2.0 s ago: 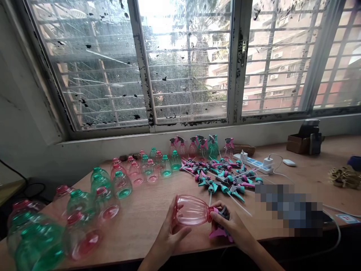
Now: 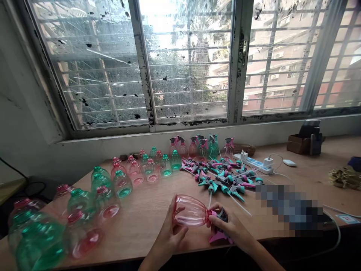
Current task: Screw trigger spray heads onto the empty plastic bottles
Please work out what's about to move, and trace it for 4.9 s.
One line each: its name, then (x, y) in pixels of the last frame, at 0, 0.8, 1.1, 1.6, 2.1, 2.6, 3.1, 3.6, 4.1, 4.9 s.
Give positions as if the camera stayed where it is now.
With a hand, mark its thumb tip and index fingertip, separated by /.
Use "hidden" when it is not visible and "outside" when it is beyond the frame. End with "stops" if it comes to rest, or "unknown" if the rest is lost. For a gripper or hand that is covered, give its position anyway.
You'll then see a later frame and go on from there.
pink translucent bottle: (191, 211) (190, 211) (193, 209) (191, 208) (192, 207) (192, 206) (193, 205) (192, 205) (192, 207) (193, 204)
left hand: (188, 227)/(174, 197) (186, 224)/(174, 197) (186, 223)/(178, 197) (183, 216)/(179, 196) (181, 214)/(180, 204) (185, 219)/(179, 202) (185, 219)/(180, 199) (182, 216)/(180, 199) (185, 220)/(180, 200) (182, 216)/(180, 198)
right hand: (210, 216)/(210, 215) (210, 211)/(210, 218) (212, 208)/(212, 220) (211, 209)/(210, 223) (211, 208)/(212, 218) (212, 208)/(212, 219) (213, 207)/(213, 218) (213, 208)/(213, 219) (213, 207)/(212, 218) (211, 211)/(213, 214)

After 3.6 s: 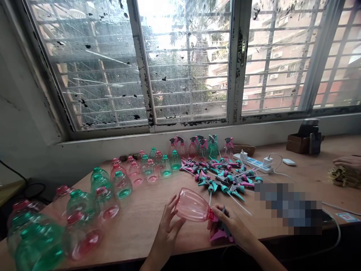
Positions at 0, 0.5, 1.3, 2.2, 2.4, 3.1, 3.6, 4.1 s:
right hand: (213, 208)/(213, 219) (213, 207)/(212, 218) (211, 211)/(213, 214) (208, 217)/(211, 216) (207, 220)/(212, 215) (213, 209)/(212, 222) (208, 217)/(211, 219) (209, 219)/(209, 214)

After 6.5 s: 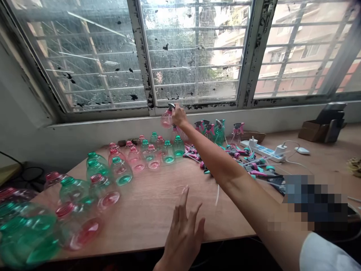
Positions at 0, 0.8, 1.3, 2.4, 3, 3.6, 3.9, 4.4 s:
pink translucent bottle: (166, 120) (169, 138) (171, 142) stops
pink and grey trigger spray head: (173, 108) (170, 128) stops
green translucent bottle: (168, 153) (168, 153) (168, 153) (169, 157) (179, 167) (196, 208) (195, 212) (194, 205)
teal and grey trigger spray head: hidden hidden hidden (214, 192) (214, 192) (213, 195) (214, 198) (269, 181)
left hand: (198, 218)/(202, 202) (199, 226)/(206, 214) (204, 227)/(211, 212) (175, 140)/(170, 132) (188, 169)/(189, 163) (206, 218)/(192, 192) (209, 233)/(195, 198) (183, 221)/(189, 192)
right hand: (173, 108)/(173, 106) (167, 132)/(168, 127) (189, 162)/(187, 149) (227, 201)/(225, 202) (226, 199)/(222, 189) (224, 209)/(224, 206) (223, 208)/(220, 195) (263, 188)/(258, 191)

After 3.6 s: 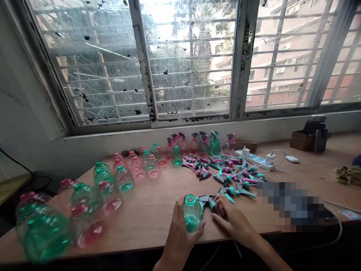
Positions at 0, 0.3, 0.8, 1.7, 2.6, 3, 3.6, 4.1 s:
teal and grey trigger spray head: (208, 201) (208, 204) (252, 186) (253, 204) (243, 233) (241, 212) (239, 229) (242, 205)
left hand: (199, 220)/(186, 196) (200, 234)/(189, 202) (179, 224)/(183, 196) (189, 221)/(189, 198) (193, 222)/(186, 196) (193, 227)/(192, 200) (195, 224)/(187, 196) (196, 230)/(192, 200)
right hand: (215, 213)/(215, 210) (215, 212)/(213, 201) (246, 191)/(242, 194) (236, 201)/(250, 186) (225, 227)/(209, 197) (221, 208)/(214, 200) (221, 218)/(215, 199) (225, 203)/(226, 193)

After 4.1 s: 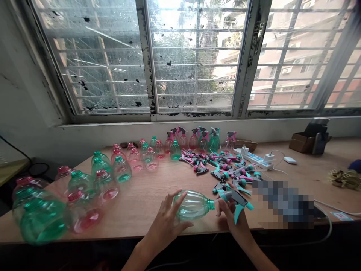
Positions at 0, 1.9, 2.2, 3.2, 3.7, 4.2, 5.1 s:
green translucent bottle: (192, 205) (189, 206) (188, 206) (185, 203) (189, 205) (188, 202) (189, 199)
teal and grey trigger spray head: (237, 201) hidden outside (222, 209) (218, 208) stops
left hand: (190, 221)/(188, 193) (191, 220)/(180, 188) (191, 222)/(179, 185) (190, 218)/(174, 189) (189, 220)/(176, 185) (184, 216)/(175, 184) (186, 213)/(176, 184)

